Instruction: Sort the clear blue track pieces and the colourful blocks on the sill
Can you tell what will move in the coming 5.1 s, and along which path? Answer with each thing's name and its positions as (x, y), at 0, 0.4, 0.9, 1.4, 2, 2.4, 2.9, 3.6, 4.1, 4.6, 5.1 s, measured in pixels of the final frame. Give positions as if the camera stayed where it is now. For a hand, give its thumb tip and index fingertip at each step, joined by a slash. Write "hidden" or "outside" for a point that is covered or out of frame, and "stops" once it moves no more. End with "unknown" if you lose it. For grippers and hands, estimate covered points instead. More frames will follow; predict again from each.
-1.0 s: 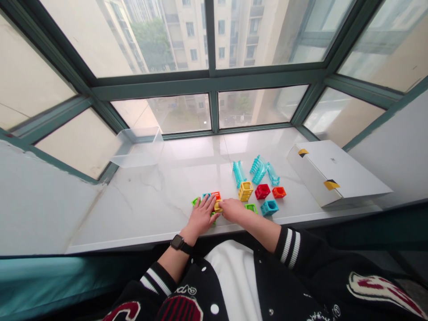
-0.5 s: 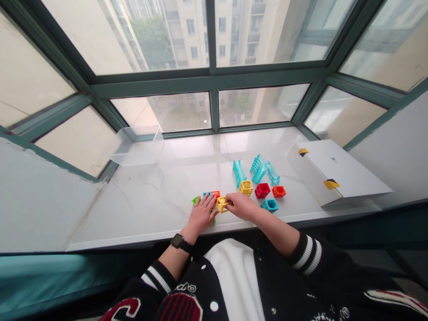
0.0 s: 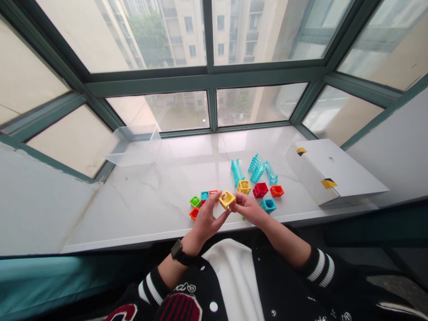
yellow cube block: (227, 200) (224, 198) (236, 201) (256, 178) (247, 182) stops
left hand: (228, 212)/(222, 192) (221, 202)/(221, 195) (230, 204)/(232, 195) (245, 193)/(241, 179) (245, 192)/(244, 183) (245, 193)/(245, 183) (244, 193)/(244, 183) (244, 193)/(244, 182) (195, 196)/(196, 192) (186, 208)/(185, 203) (190, 207)/(191, 199)
right hand: (229, 204)/(232, 205) (231, 209)/(230, 191) (242, 207)/(237, 192) (259, 185)/(257, 171) (252, 188)/(247, 175) (252, 188)/(247, 175) (252, 188)/(247, 175) (251, 188)/(247, 175) (251, 188)/(246, 175) (251, 187)/(246, 174) (266, 184)/(265, 169)

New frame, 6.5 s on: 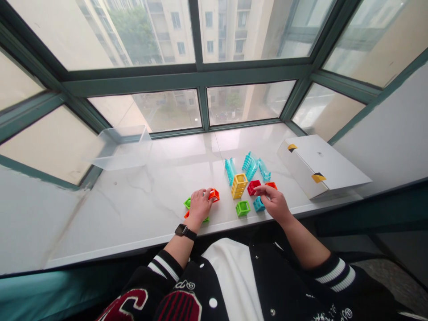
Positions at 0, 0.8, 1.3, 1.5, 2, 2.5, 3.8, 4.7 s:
orange cube block: (213, 195) (228, 201) (242, 192) (251, 190) (285, 178) (272, 182) stops
left hand: (213, 197)/(212, 190) (227, 206)/(227, 195) (236, 203)/(237, 200) (246, 200)/(247, 199) (275, 196)/(271, 182) unknown
right hand: (262, 195)/(255, 191) (228, 208)/(227, 189) (243, 201)/(244, 181) (252, 198)/(252, 179) (285, 183)/(287, 172) (274, 186)/(274, 178) (267, 189)/(272, 178) (267, 190)/(273, 177)

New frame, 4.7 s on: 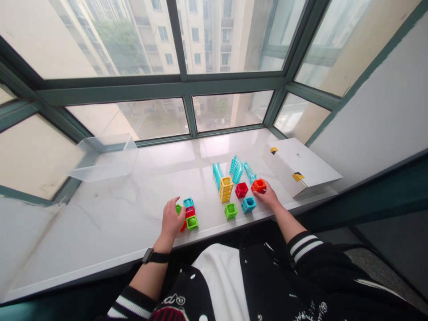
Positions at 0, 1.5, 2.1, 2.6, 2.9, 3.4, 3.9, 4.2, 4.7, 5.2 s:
red cube block: (190, 212) (193, 216) (199, 213) (203, 209) (206, 206) (210, 204) (223, 207) (237, 199) (256, 186) (245, 181)
left hand: (183, 206)/(181, 199) (197, 220)/(197, 202) (198, 219)/(198, 203) (197, 218)/(197, 201) (193, 214)/(194, 198) (212, 213)/(207, 198) (221, 214)/(222, 201) (222, 214)/(223, 197) (196, 205)/(192, 196) (196, 206)/(194, 196)
right hand: (254, 192)/(259, 179) (199, 222)/(193, 218) (203, 214)/(201, 211) (208, 211)/(207, 210) (215, 210)/(217, 208) (218, 209)/(218, 206) (221, 219)/(221, 195) (234, 208)/(235, 188) (252, 191)/(254, 181) (243, 187)/(244, 176)

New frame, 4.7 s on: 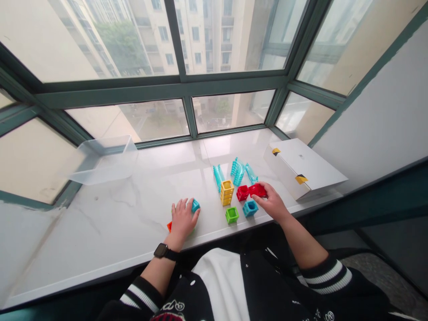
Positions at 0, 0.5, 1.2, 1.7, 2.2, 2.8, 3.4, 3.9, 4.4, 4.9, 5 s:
red cube block: (257, 191) (247, 187) stops
blue cube block: (195, 206) (195, 206) (195, 206) (195, 206) (195, 206) (195, 205) (194, 203) (196, 201) (209, 212) (216, 212) (219, 212)
left hand: (197, 209)/(193, 200) (197, 210)/(194, 200) (196, 210)/(195, 200) (196, 209)/(195, 200) (196, 210)/(194, 200) (195, 209)/(194, 200) (195, 208)/(192, 198) (195, 208)/(190, 196) (212, 220)/(209, 204) (216, 222)/(214, 208) (217, 223)/(216, 209)
right hand: (254, 195)/(256, 185) (245, 191)/(245, 179) (243, 195)/(241, 181) (243, 195)/(241, 181) (243, 194)/(241, 181) (243, 195)/(241, 179) (245, 195)/(250, 174) (238, 201)/(233, 190) (215, 220)/(211, 199) (216, 221)/(213, 200) (218, 222)/(216, 198)

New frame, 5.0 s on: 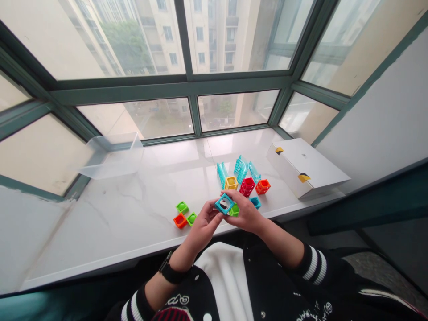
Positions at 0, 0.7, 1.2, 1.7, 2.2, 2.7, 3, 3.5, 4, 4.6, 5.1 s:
blue cube block: (225, 204) (260, 198) (257, 199) stops
left hand: (222, 215)/(221, 202) (208, 208)/(208, 202) (194, 212)/(194, 207) (195, 213)/(195, 209) (195, 214)/(195, 209) (191, 214)/(192, 210) (190, 214)/(191, 210) (185, 215)/(185, 212) (181, 215)/(179, 211) (193, 226)/(188, 212) (194, 226)/(197, 215)
right hand: (223, 215)/(221, 192) (258, 205)/(260, 190) (252, 207)/(256, 195) (251, 207)/(257, 195) (251, 207)/(257, 195) (251, 209)/(258, 194) (267, 191)/(264, 183) (250, 183)/(245, 181) (251, 183)/(246, 181) (245, 195)/(239, 193) (220, 217)/(214, 219)

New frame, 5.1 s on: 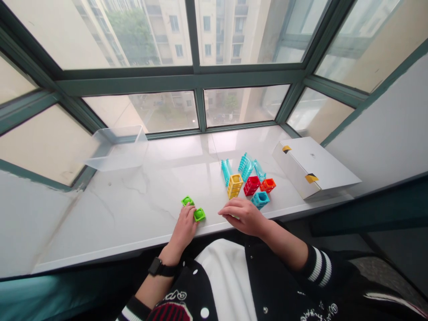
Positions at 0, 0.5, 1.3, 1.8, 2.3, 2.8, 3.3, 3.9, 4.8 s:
green cube block: (199, 215) (194, 205) (227, 199) (235, 204) (246, 199) (242, 203) (239, 204) stops
left hand: (197, 221)/(200, 210) (194, 213)/(188, 202) (225, 209)/(221, 191) (230, 214)/(226, 201) (234, 217)/(231, 199) (237, 215)/(237, 203) (237, 214)/(237, 203) (237, 215)/(236, 203) (188, 208)/(185, 202)
right hand: (224, 215)/(218, 216) (224, 217)/(217, 215) (232, 206)/(229, 192) (239, 211)/(233, 197) (251, 204)/(246, 193) (248, 208)/(241, 198) (244, 208)/(238, 199) stops

